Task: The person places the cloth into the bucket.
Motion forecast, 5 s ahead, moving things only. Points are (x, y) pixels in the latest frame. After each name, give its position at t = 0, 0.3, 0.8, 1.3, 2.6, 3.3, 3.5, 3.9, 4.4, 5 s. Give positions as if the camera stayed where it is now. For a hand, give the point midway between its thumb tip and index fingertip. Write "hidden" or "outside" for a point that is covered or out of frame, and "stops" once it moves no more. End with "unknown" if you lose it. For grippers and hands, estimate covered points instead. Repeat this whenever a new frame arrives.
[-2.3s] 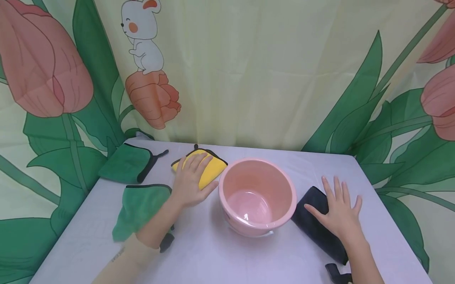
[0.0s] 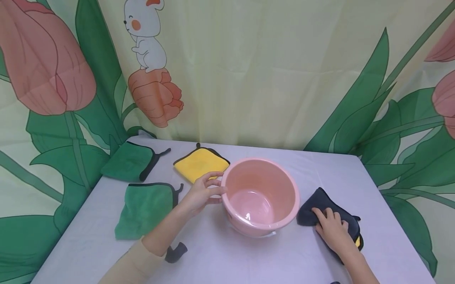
black cloth: (329, 220) (329, 219) (323, 205) (318, 181) (272, 181) (258, 186) (257, 188) (257, 191) stops
right hand: (318, 219) (319, 218) (321, 207) (316, 188) (266, 194) (245, 205) (243, 206) (244, 209) stops

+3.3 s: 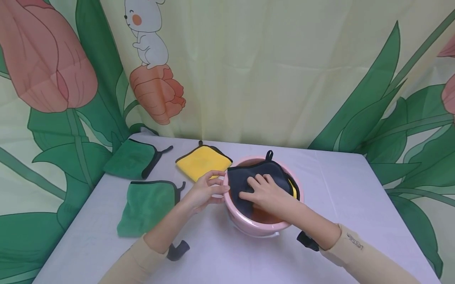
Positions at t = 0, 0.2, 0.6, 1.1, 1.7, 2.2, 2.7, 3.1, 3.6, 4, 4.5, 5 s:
black cloth: (261, 185) (260, 188) (260, 190) (260, 192) stops
left hand: (230, 181) (230, 181) (230, 181) (230, 181) (230, 181) (230, 181) (230, 181) (230, 181) (229, 181) (230, 181) (204, 188) (171, 201)
right hand: (248, 205) (246, 205) (246, 209) (247, 211) (248, 209) (254, 199) (308, 163) (313, 178) (304, 189) stops

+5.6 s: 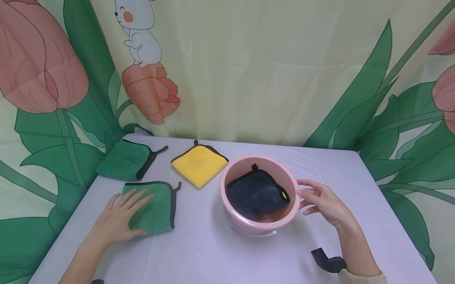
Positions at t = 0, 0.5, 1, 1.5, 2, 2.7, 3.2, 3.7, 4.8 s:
green cloth with black trim: (146, 208) (146, 208) (146, 209) (147, 205) (148, 205) (154, 194) (159, 174) (168, 148) (233, 146)
left hand: (151, 215) (151, 217) (152, 219) (156, 213) (157, 213) (162, 201) (165, 184) (174, 157) (240, 154)

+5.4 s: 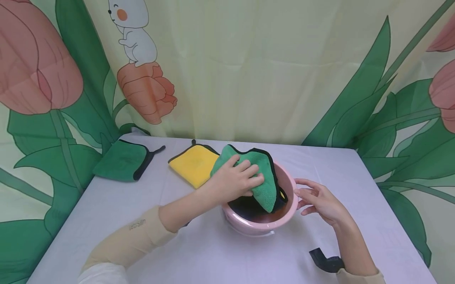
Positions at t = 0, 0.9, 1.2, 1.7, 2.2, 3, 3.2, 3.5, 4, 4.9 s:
green cloth with black trim: (248, 174) (253, 185) (254, 188) (254, 193) stops
left hand: (258, 185) (268, 197) (269, 198) (266, 202) (264, 203) (254, 176) (240, 161) (217, 147) (201, 159) (195, 171)

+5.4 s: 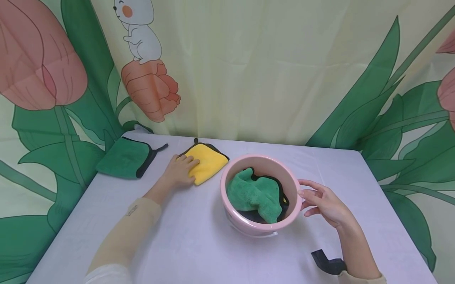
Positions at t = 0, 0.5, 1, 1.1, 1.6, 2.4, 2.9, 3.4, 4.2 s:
yellow cloth with black trim: (202, 163) (200, 161) (200, 161) (200, 161) (199, 161) (199, 151) (209, 144) (227, 153) (259, 185)
left hand: (198, 169) (199, 167) (199, 167) (199, 167) (200, 167) (197, 150) (205, 144) (218, 152) (254, 185)

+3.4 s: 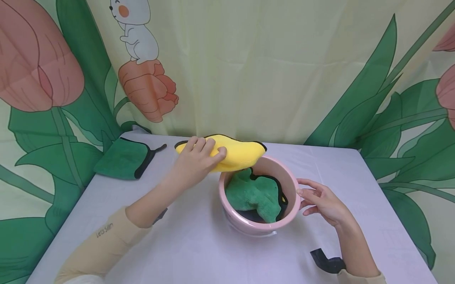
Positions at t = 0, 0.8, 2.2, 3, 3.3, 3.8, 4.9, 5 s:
yellow cloth with black trim: (224, 153) (256, 185) (258, 196) stops
left hand: (216, 152) (252, 185) (260, 201) (260, 199) (250, 186) (208, 170) (124, 163) (122, 164)

